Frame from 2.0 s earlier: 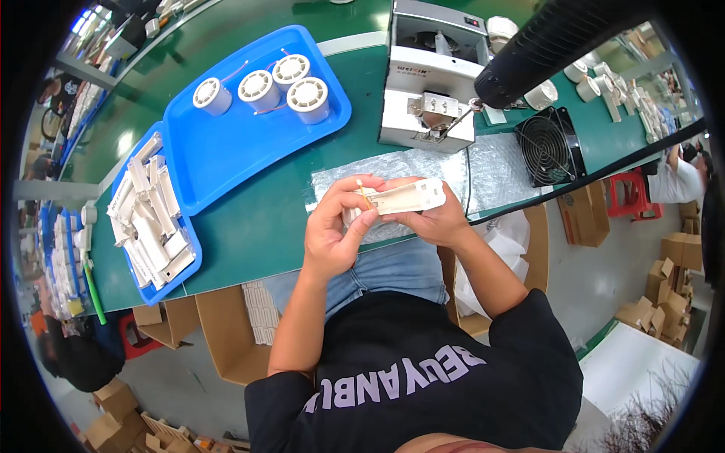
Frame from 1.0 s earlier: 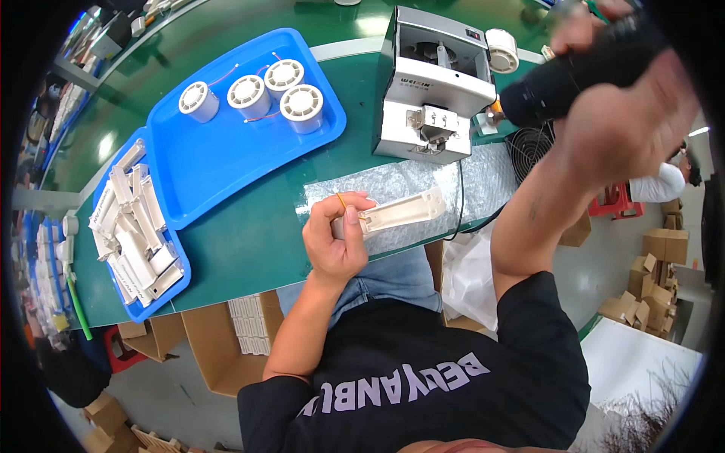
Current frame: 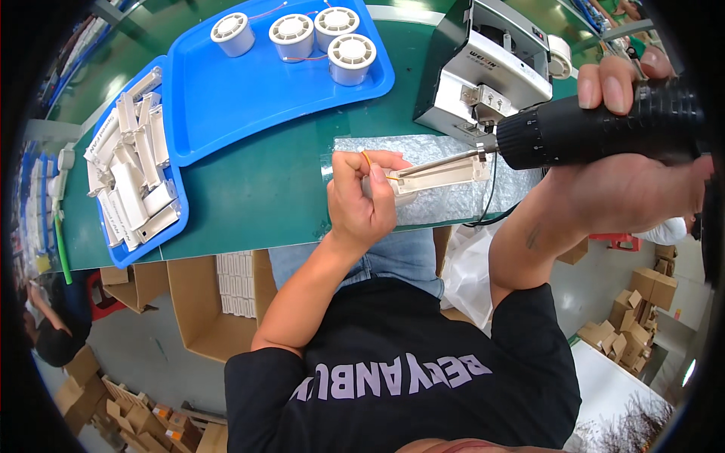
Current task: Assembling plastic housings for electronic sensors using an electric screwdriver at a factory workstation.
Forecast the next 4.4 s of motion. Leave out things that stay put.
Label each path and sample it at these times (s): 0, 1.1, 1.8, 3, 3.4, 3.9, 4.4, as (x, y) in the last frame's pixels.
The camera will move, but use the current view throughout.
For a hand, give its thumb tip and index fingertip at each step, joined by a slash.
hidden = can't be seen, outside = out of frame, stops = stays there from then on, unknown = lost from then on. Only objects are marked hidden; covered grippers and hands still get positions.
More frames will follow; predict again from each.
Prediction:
black electric screwdriver: (595, 128) (587, 61) (636, 146) (602, 177) (619, 161) (622, 78) (624, 148)
white handle and round head assembly: (431, 174) (414, 170) (424, 175) (434, 177) (426, 171) (410, 163) (432, 174)
left hand: (381, 164)/(374, 167) (373, 158)/(374, 166) (384, 161)/(382, 169) (382, 161)/(378, 172) (375, 159)/(375, 167) (369, 153)/(373, 160) (383, 162)/(379, 174)

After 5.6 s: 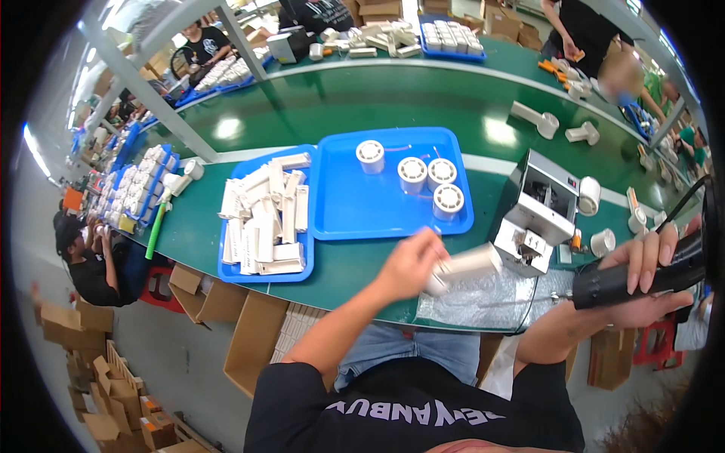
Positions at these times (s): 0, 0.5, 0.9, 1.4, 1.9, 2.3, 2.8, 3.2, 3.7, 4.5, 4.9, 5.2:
black electric screwdriver: (640, 275) (605, 236) (592, 221) stops
white handle and round head assembly: (462, 268) (363, 111) (386, 107) stops
white round vented housing with wire: (370, 156) (370, 156) (354, 197) (310, 331) (327, 319) (397, 305) (407, 304) (413, 305) (447, 302) stops
white plastic handle shell: hidden hidden hidden hidden (425, 263) (487, 307) (487, 330) (481, 319) (491, 304) (482, 291) (463, 282) (464, 277)
left hand: (436, 244)/(435, 250) (366, 131)/(342, 119) (353, 201)/(343, 177) (291, 321)/(304, 311) (323, 304)/(328, 303) (413, 305)/(415, 301) (423, 306)/(427, 301) (430, 308)/(434, 304) (468, 327)/(465, 282) (470, 316)/(471, 278) (464, 307)/(463, 275) (467, 304)/(464, 278)
right hand: (689, 303)/(685, 202) (624, 262)/(630, 199) (475, 269)/(480, 250) (272, 235)/(265, 236) (404, 274)/(409, 255) (477, 318)/(492, 290) (495, 316)/(471, 299) (499, 307)/(465, 295) (474, 318)/(479, 298) (471, 307)/(478, 284) (455, 300)/(465, 284) (456, 298)/(468, 286)

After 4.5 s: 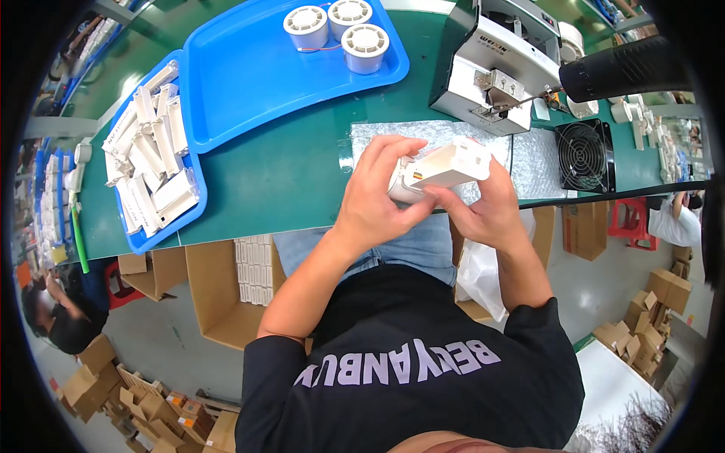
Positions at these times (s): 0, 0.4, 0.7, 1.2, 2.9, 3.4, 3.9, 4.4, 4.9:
black electric screwdriver: (625, 68) (625, 68) (625, 68) (625, 68) (649, 64) hidden (653, 157) (600, 81) (609, 99)
white round vented housing with wire: (406, 181) (401, 184) (405, 182) (405, 175) (394, 165) (405, 171) (408, 171) stops
white plastic handle shell: (449, 164) (417, 154) (417, 146) (421, 141) (401, 134) (434, 143) (443, 147) stops
left hand: (435, 199)/(427, 146) (425, 188)/(414, 145) (428, 184)/(417, 148) (428, 178)/(410, 126) (353, 144)/(365, 151) (383, 141)/(388, 151) (388, 142)/(394, 153) (388, 145)/(392, 156) (393, 143)/(397, 148)
right hand: (435, 189)/(440, 154) (411, 182)/(420, 157) (411, 178)/(426, 159) (408, 174)/(410, 139) unknown

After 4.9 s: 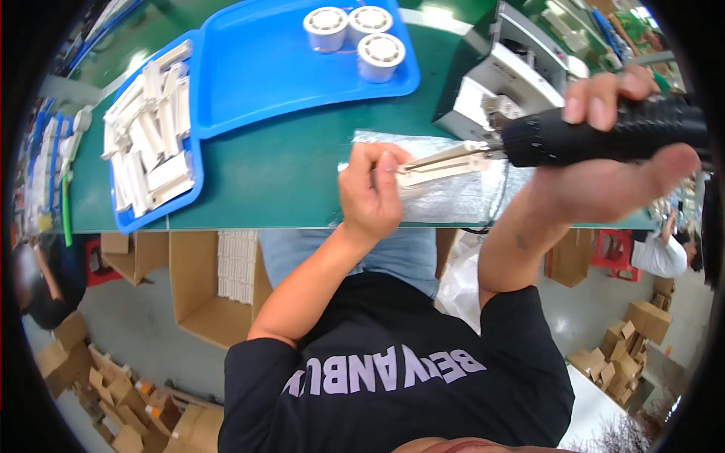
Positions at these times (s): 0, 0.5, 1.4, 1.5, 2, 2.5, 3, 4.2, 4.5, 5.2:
black electric screwdriver: (600, 130) (651, 100) (616, 147) (606, 143) (602, 163) (649, 160) (631, 120) (631, 143) (655, 167) (625, 129)
white round vented housing with wire: (404, 185) (405, 186) (407, 185) (405, 187) (405, 188) (406, 186) (405, 189) (405, 187) (407, 182) outside
white plastic handle shell: (442, 164) (440, 157) (446, 166) (445, 167) (441, 166) (442, 164) (442, 167) (440, 167) (445, 162) outside
left hand: (389, 154)/(392, 160) (383, 155)/(391, 157) (393, 158)/(401, 160) (394, 158)/(400, 160) (388, 157)/(394, 160) (395, 157)/(398, 165) (390, 158)/(397, 163) (392, 156)/(396, 157) (401, 149)/(403, 150) (216, 12)/(205, 14)

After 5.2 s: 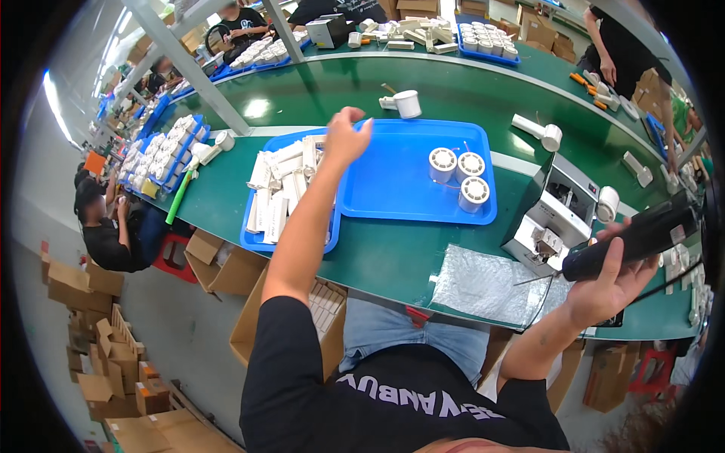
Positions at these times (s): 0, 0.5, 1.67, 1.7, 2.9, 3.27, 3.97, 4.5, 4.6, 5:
black electric screwdriver: (630, 240) (635, 218) stops
white round vented housing with wire: (408, 104) (458, 128) stops
white plastic handle shell: (389, 103) (431, 124) stops
white round vented housing with wire: (442, 164) (442, 164) (412, 245) (415, 251) (457, 299) (459, 296) (456, 293) (465, 296) stops
white plastic handle shell: hidden (313, 145) (495, 287) (500, 286) (494, 296) (493, 298) (486, 296) (491, 292) stops
left hand: (371, 119)/(360, 115) (309, 158)/(305, 159) (393, 221)/(410, 211) (401, 231)/(417, 221) (473, 319)/(481, 284) (474, 311)/(481, 276) (471, 305)/(474, 278) (480, 307)/(484, 281) (482, 306)/(485, 279) (482, 313)/(483, 273)
right hand: (618, 240)/(648, 229) (470, 258)/(473, 246) (498, 306)/(506, 271) (501, 309)/(507, 270) (487, 307)/(492, 290) (482, 310)/(497, 289) (477, 307)/(492, 285) (479, 305)/(497, 283) (481, 304)/(498, 282) (485, 300)/(502, 277)

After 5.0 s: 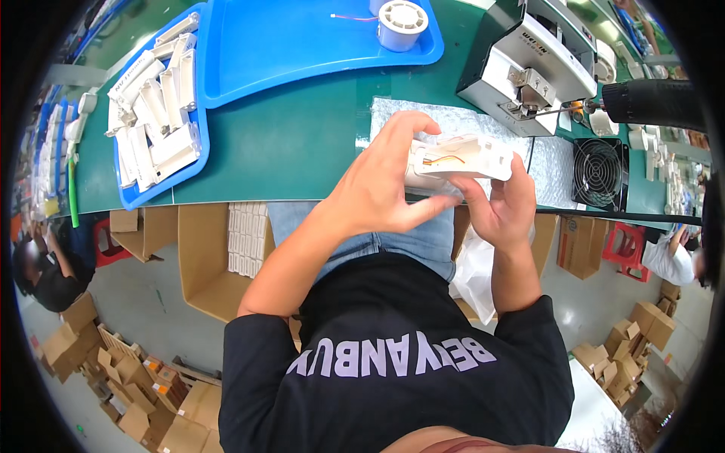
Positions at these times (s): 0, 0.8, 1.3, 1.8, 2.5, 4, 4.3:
black electric screwdriver: (657, 102) (657, 102) (657, 102) (665, 83) (633, 38) (688, 186) (663, 76)
white round vented housing with wire: (421, 170) (421, 142) (415, 149) (411, 146) (425, 152) stops
white plastic handle shell: (462, 159) (462, 166) (442, 143) (429, 120) (460, 142) (455, 127) (457, 135)
left hand: (449, 196)/(441, 136) (423, 170)/(426, 140) (405, 145)/(408, 138) (392, 117)/(394, 118) (410, 124)/(412, 126) (398, 113)/(406, 118) (401, 117)/(411, 124)
right hand: (452, 177)/(473, 141) (452, 172)/(459, 140) (441, 165)/(453, 131) unknown

